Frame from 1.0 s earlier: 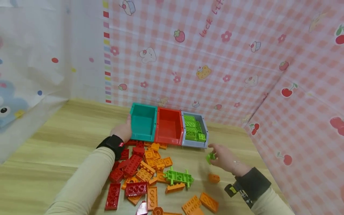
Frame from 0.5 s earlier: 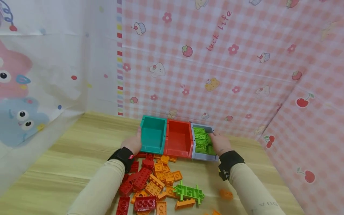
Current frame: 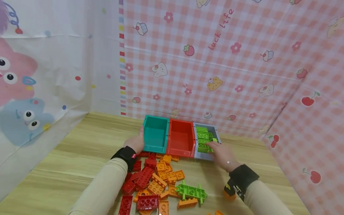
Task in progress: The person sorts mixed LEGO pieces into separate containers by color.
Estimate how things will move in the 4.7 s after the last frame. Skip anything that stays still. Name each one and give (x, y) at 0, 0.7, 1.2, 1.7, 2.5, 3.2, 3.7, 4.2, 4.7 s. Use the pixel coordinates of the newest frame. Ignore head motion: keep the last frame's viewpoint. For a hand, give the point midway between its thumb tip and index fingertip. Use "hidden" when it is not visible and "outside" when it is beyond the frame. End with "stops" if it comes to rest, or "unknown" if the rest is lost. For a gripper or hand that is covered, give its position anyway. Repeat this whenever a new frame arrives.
lime green chassis piece: (191, 192) (189, 190) (212, 130) (210, 133) (207, 136) stops
left hand: (142, 131) (143, 132) (143, 132) (144, 132) (154, 137) unknown
right hand: (203, 149) (190, 188) (210, 133) unknown

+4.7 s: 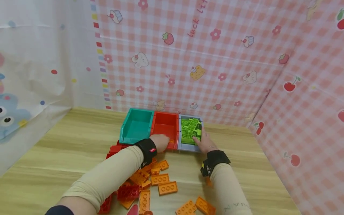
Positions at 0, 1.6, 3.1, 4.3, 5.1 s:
orange eight-stud plate: (186, 209) hidden (172, 136) (169, 138) (169, 138)
orange rectangular plate: (205, 207) (205, 207) (205, 207) (209, 208) (176, 143)

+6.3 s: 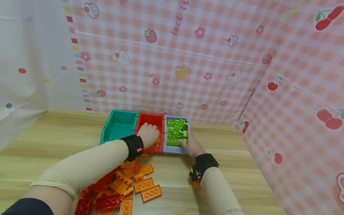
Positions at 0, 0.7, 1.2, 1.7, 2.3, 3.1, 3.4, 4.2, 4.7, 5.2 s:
orange rectangular plate: (144, 185) (152, 183) (155, 127) hidden hidden (152, 130) stops
orange rectangular plate: (152, 193) (152, 193) (152, 193) (152, 193) (152, 193) (152, 193) (152, 193) (152, 193) (159, 196) (165, 173)
left hand: (155, 138) (150, 178) (151, 128) (154, 130) (150, 141) (137, 155) (143, 141) (141, 143) (156, 191) (160, 161)

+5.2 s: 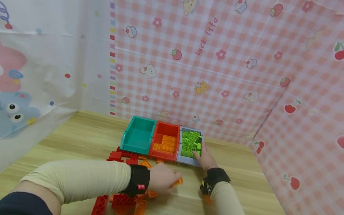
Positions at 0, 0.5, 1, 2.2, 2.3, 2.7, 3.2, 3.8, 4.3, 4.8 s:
orange rectangular plate: (178, 182) hidden hidden (158, 139) (158, 139) (158, 139) (158, 139) hidden hidden hidden
orange studded plate: (148, 168) (148, 168) (148, 168) (148, 168) (148, 168) (154, 161) (162, 152) (171, 143) (173, 147) (168, 146)
left hand: (174, 169) (162, 137) (159, 140) (181, 212) (169, 192) (151, 169) (149, 168) (168, 144) (171, 149) (168, 162)

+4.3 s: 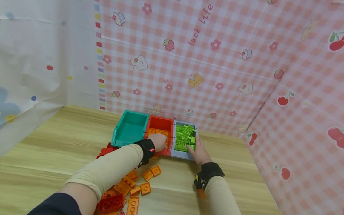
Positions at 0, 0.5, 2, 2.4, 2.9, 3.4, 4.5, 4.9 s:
long orange plate: (128, 181) (128, 181) (154, 130) (153, 132) (152, 135) (150, 138) hidden hidden
small orange square brick: hidden hidden (143, 159) hidden hidden hidden (144, 159) (176, 162)
left hand: (164, 143) (162, 157) (153, 139) (159, 137) (159, 140) (150, 160) (150, 146) (157, 131)

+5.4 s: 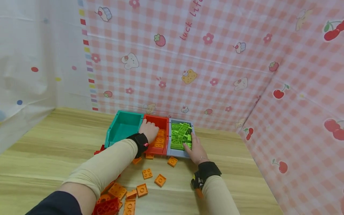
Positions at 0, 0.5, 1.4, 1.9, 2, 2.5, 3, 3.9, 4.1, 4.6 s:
orange eight-stud plate: (117, 191) (117, 191) (127, 184) (153, 135) hidden hidden hidden hidden hidden hidden
left hand: (155, 131) (154, 137) (127, 179) (149, 139) (149, 139) (150, 138) (148, 137) (142, 181) (131, 194) (131, 181)

